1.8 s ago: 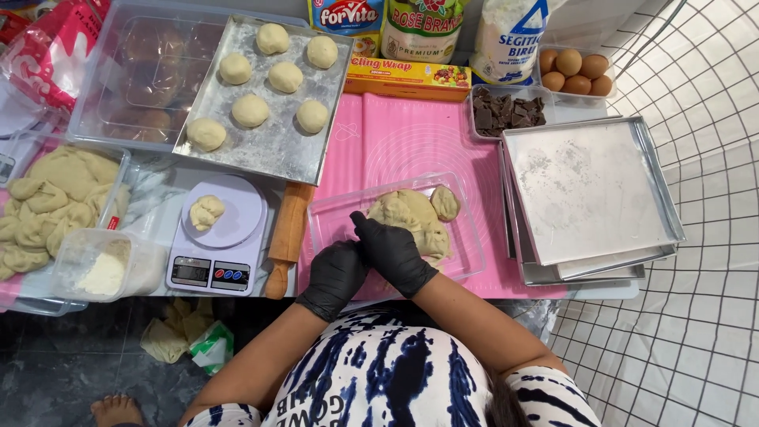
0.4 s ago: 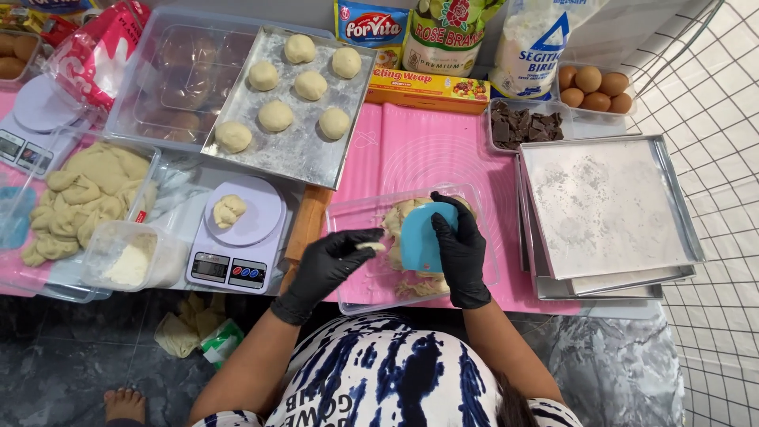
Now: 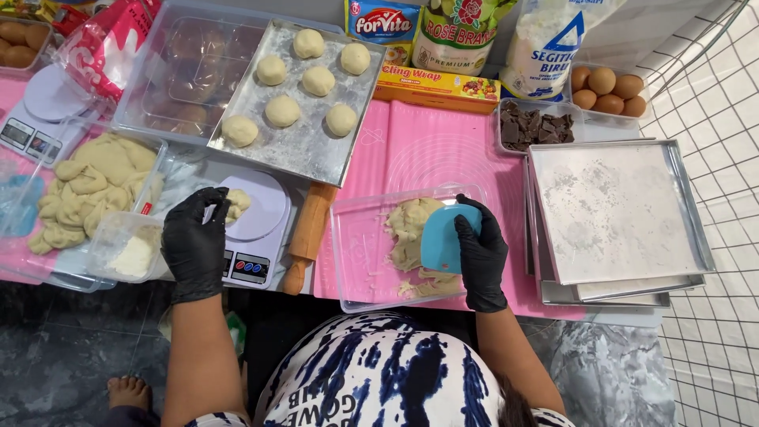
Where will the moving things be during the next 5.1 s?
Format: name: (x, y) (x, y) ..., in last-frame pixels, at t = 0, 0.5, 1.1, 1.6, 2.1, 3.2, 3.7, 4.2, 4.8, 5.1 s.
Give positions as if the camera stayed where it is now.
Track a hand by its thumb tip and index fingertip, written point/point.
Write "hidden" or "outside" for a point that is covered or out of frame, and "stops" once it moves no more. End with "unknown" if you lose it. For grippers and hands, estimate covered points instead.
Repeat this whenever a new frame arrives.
blue plastic dough scraper: (447, 238) (445, 238) (448, 237) (423, 232) (425, 234) (431, 237) stops
left hand: (231, 199)/(226, 198) (192, 186)/(205, 180) (232, 205)/(222, 185) (236, 211)/(221, 185) (228, 209)/(222, 199) (223, 214)/(228, 207) (222, 216)/(230, 204) (228, 218)/(227, 210) (221, 216)/(227, 212) (220, 220)/(225, 207)
right hand: (457, 215)/(468, 200) (456, 214)/(468, 199) (457, 212)/(469, 197) (435, 207)/(440, 185) (431, 207)/(437, 186) (437, 211)/(445, 192) stops

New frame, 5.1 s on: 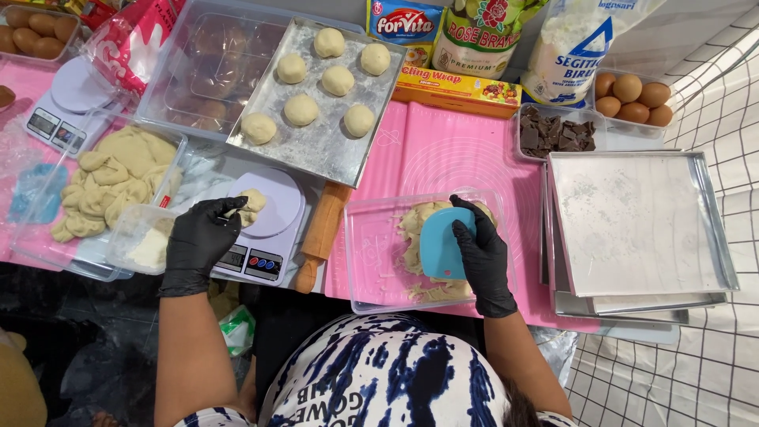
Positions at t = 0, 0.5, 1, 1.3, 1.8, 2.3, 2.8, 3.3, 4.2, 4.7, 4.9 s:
blue plastic dough scraper: (446, 243) (448, 244) (447, 244) (448, 245) (452, 244) (454, 245) (458, 246) (471, 241) stops
left hand: (233, 217)/(239, 203) (244, 212)/(240, 208) (236, 215)/(242, 207) (238, 214)/(246, 207) (234, 221)/(244, 203) (230, 221)/(234, 192) (310, 228)/(296, 198) (410, 252)/(421, 229) (399, 241)/(404, 203) (239, 217)/(219, 186) (228, 210)/(210, 183)
right hand: (454, 218)/(462, 199) (455, 220)/(463, 201) (454, 220)/(463, 200) (455, 219)/(462, 201) (460, 221)/(469, 202) (464, 221)/(472, 203) (469, 223)/(477, 205) (488, 220)/(497, 204) stops

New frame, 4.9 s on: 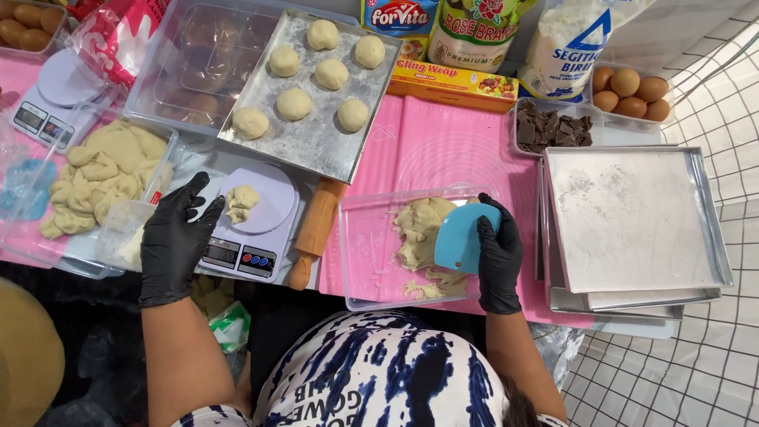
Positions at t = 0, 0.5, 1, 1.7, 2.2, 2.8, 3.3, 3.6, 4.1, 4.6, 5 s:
blue plastic dough scraper: (464, 237) (464, 237) (451, 241) stops
left hand: (220, 205)/(201, 177) (261, 212)/(251, 186) (243, 217)/(230, 188) (241, 213)/(228, 197) (233, 205)/(229, 195) (224, 209)/(228, 197) (249, 207)/(233, 192) (239, 210)/(232, 193) (235, 211)/(228, 198) (243, 212)/(233, 209) (243, 214)/(236, 205)
right hand: (483, 215)/(492, 200) (482, 215)/(490, 200) (460, 219)/(468, 201) (461, 218)/(469, 199) (461, 218)/(468, 200) (459, 218)/(467, 199) stops

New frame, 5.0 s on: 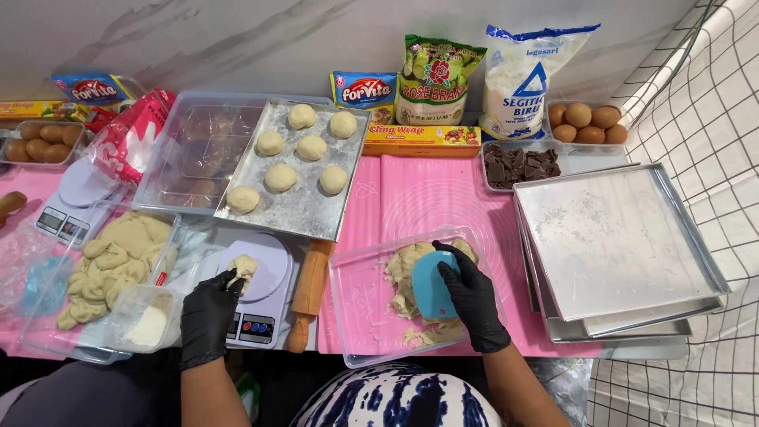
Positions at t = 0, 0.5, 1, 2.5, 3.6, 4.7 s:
thin scrap of dough: hidden hidden (238, 294) (307, 261) hidden hidden
left hand: (241, 282)/(235, 274) (230, 290)/(238, 269) (243, 303)/(231, 263) (307, 275)/(296, 256) (389, 294)/(383, 263) (358, 272)/(359, 251)
right hand: (438, 262)/(442, 243) (442, 267)/(440, 247) (436, 260)/(443, 242) (446, 261)/(450, 242) (449, 259)/(457, 242) (463, 257)/(471, 242)

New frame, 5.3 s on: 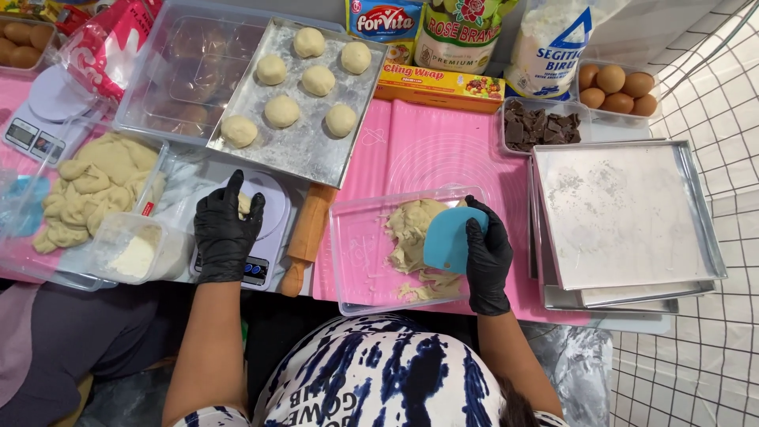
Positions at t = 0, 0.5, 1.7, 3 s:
blue plastic dough scraper: (452, 240) (452, 239) (462, 241) (489, 240)
small lump of dough: (243, 205) (206, 190) (425, 162) (430, 159)
left hand: (263, 197)/(241, 172) (199, 176)/(206, 178) (430, 183)/(439, 146) (381, 259)/(386, 228)
right hand: (471, 218)/(478, 203) (471, 217)/(479, 202) (487, 221)/(496, 207) (515, 215)/(511, 208)

